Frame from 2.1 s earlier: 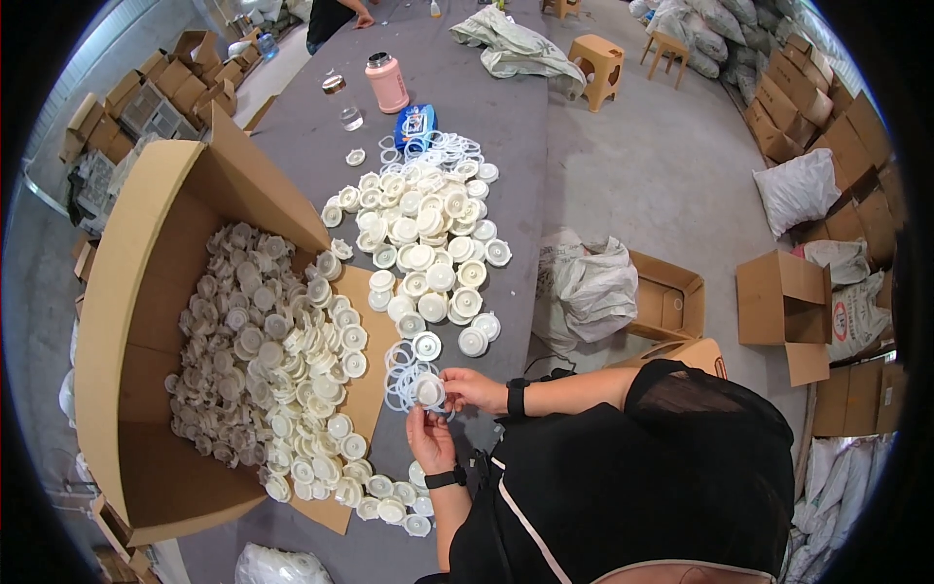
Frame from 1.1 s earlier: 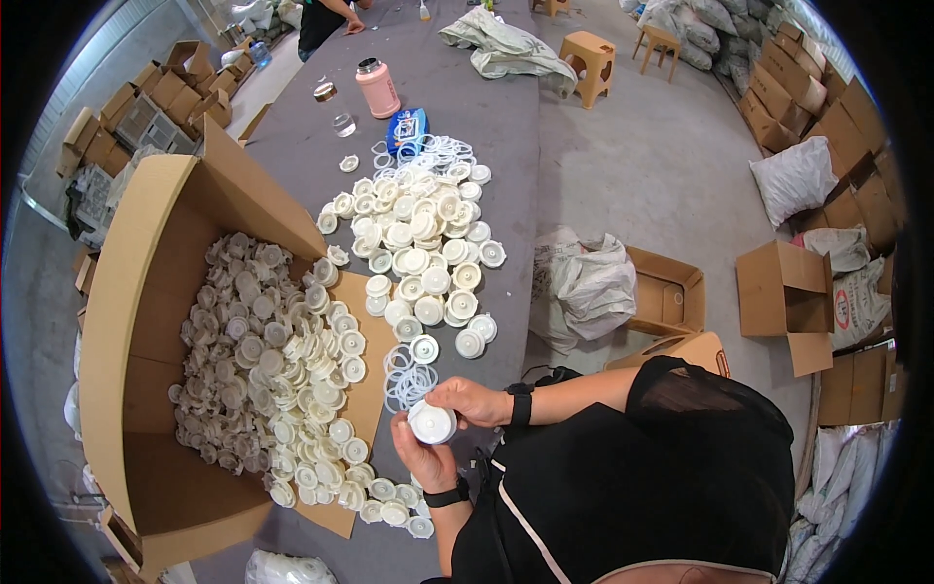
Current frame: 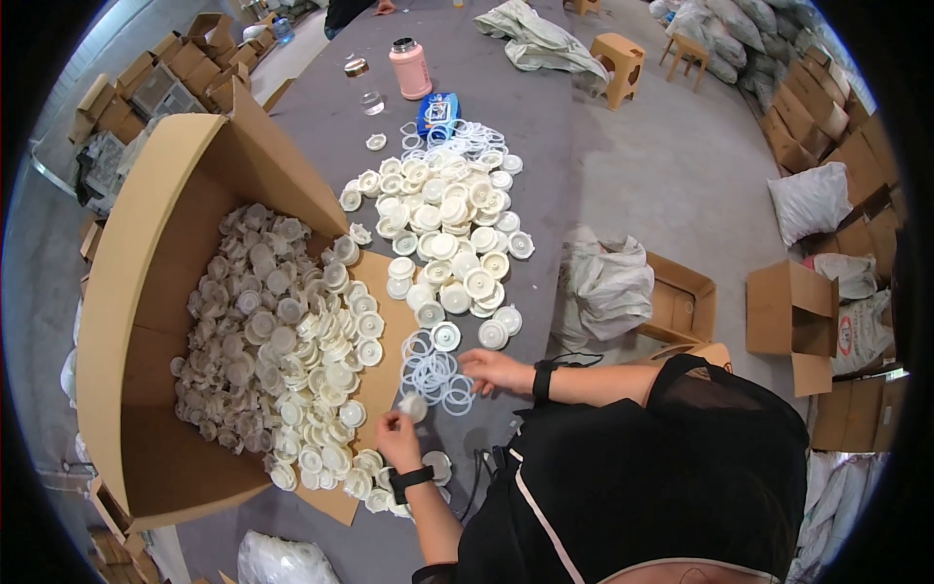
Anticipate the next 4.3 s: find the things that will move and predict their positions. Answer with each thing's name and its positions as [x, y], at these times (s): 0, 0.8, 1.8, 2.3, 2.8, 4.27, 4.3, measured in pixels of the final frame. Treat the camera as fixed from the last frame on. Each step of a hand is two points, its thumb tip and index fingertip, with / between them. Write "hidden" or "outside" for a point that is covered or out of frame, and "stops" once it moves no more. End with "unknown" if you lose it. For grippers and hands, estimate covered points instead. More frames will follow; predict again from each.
white plastic cap: [412, 407] [474, 359] [455, 378] [460, 371] [454, 376] [488, 308] [488, 310]
translucent sealing ring: hidden [431, 379] [444, 378] [454, 376] [450, 378] hidden hidden
left hand: [404, 415]/[400, 416] [422, 389]/[421, 387] [437, 395]/[439, 384] [445, 395]/[446, 386] [440, 396]/[442, 387] [442, 465]/[425, 457] [443, 466]/[426, 458]
right hand: [466, 368]/[460, 363] [476, 357]/[474, 360] [471, 375]/[460, 371] [472, 365]/[464, 364] [467, 377]/[464, 376] [483, 311]/[481, 313] [484, 312]/[481, 312]

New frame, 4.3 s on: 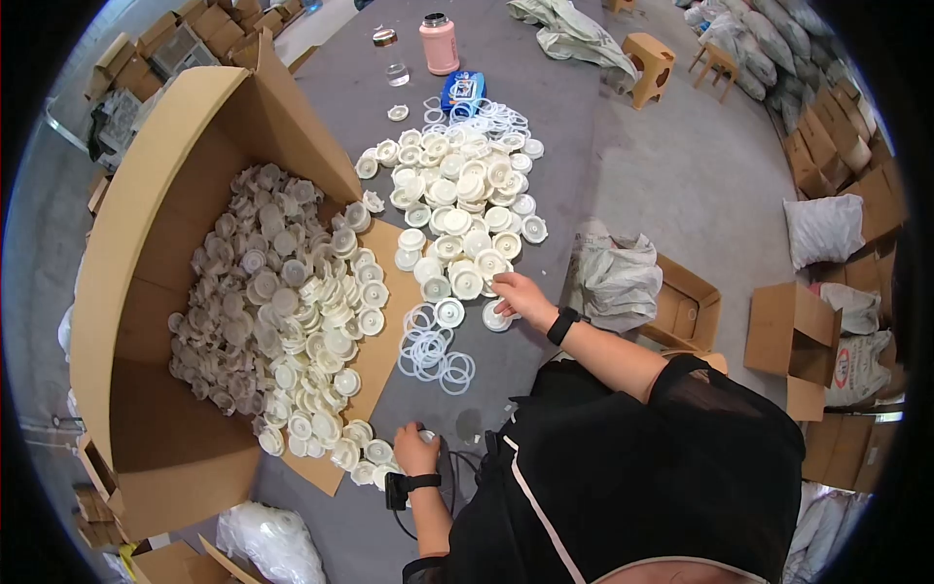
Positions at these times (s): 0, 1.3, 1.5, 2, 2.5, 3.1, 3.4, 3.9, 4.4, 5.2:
white plastic cap: [426, 438] [472, 351] [463, 350] [459, 346] [459, 361] [465, 389] [454, 383] [440, 369] [483, 266] hidden
translucent sealing ring: hidden [438, 382] [456, 358] [451, 353] [452, 366] [461, 392] [451, 386] [438, 374] [482, 268] hidden
left hand: [434, 440]/[418, 430] [440, 374]/[436, 372] [451, 369]/[452, 370] [442, 369]/[442, 371] [426, 375]/[441, 370] [434, 372]/[441, 377] [420, 373]/[436, 373] [409, 367]/[427, 360] [372, 372]/[353, 368] [469, 352]/[454, 332]
right hand: [492, 287]/[489, 288] [478, 346]/[475, 349] [473, 346]/[471, 349] [466, 352]/[467, 355] [467, 345]/[463, 356] [458, 364]/[464, 380] [456, 365]/[453, 374] [453, 373]/[447, 373] [481, 261]/[480, 269] [461, 343]/[457, 349]

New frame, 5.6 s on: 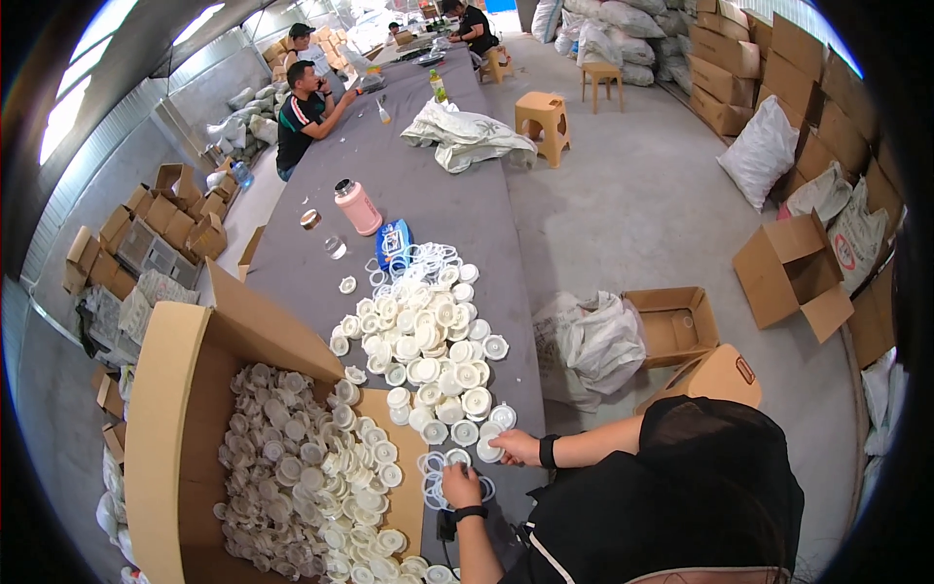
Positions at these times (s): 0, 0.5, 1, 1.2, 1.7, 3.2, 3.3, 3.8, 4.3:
white plastic cap: [490, 448] [489, 447] [498, 439] [497, 439] [490, 442] [449, 458] [448, 461] [450, 461] [469, 487]
translucent sealing ring: hidden hidden hidden [431, 464] [430, 463] [449, 464] [448, 467] [450, 464] [469, 488]
left hand: [471, 470]/[463, 468] [464, 471]/[460, 468] [451, 466]/[447, 461] [456, 466]/[441, 452] [447, 466]/[444, 471] [445, 479]/[446, 481] [445, 481]/[444, 485] [444, 484]/[444, 481] [436, 488]/[445, 477]
right hand: [489, 441]/[491, 447] [490, 440]/[491, 449] [502, 431]/[500, 439] [501, 430]/[500, 440] [493, 434]/[491, 443] [469, 451]/[463, 457] [466, 455]/[460, 461] [467, 457]/[461, 462] [466, 464]/[473, 483]

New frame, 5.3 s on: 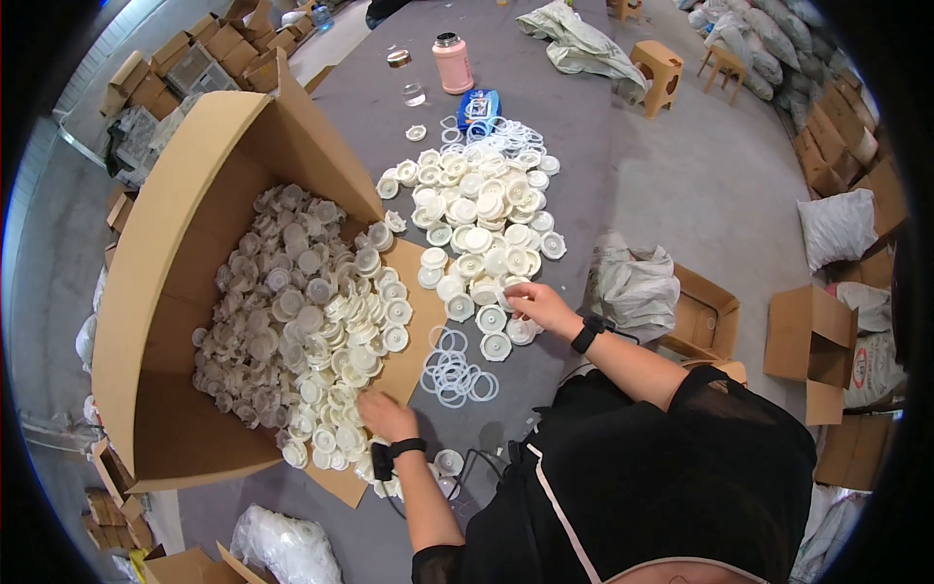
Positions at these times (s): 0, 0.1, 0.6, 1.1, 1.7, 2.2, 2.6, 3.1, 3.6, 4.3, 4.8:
white plastic cap: hidden hidden [465, 365] [506, 339] [497, 346] [491, 356] [490, 343] [472, 334] [465, 344] [487, 379] [486, 388]
translucent sealing ring: hidden hidden hidden hidden [445, 345] [453, 348] [487, 351] [471, 341] [464, 347] [486, 382] [486, 389]
left hand: [393, 400]/[377, 386] [376, 410]/[360, 399] [462, 365]/[458, 359] [455, 352]/[453, 347] [454, 361]/[449, 357] [466, 361]/[460, 358] [489, 367]/[486, 365] [464, 358]/[463, 354] [448, 366]/[457, 358] [445, 376]/[459, 361] [455, 374]/[459, 370]
right hand: [511, 301]/[505, 296] [513, 293]/[509, 287] [475, 362]/[470, 367] [512, 335]/[508, 340] [504, 340]/[503, 347] [496, 348]/[494, 357] [499, 344]/[495, 347] [493, 345]/[486, 346] [490, 356]/[479, 352] [496, 350]/[494, 375] [484, 357]/[486, 383]

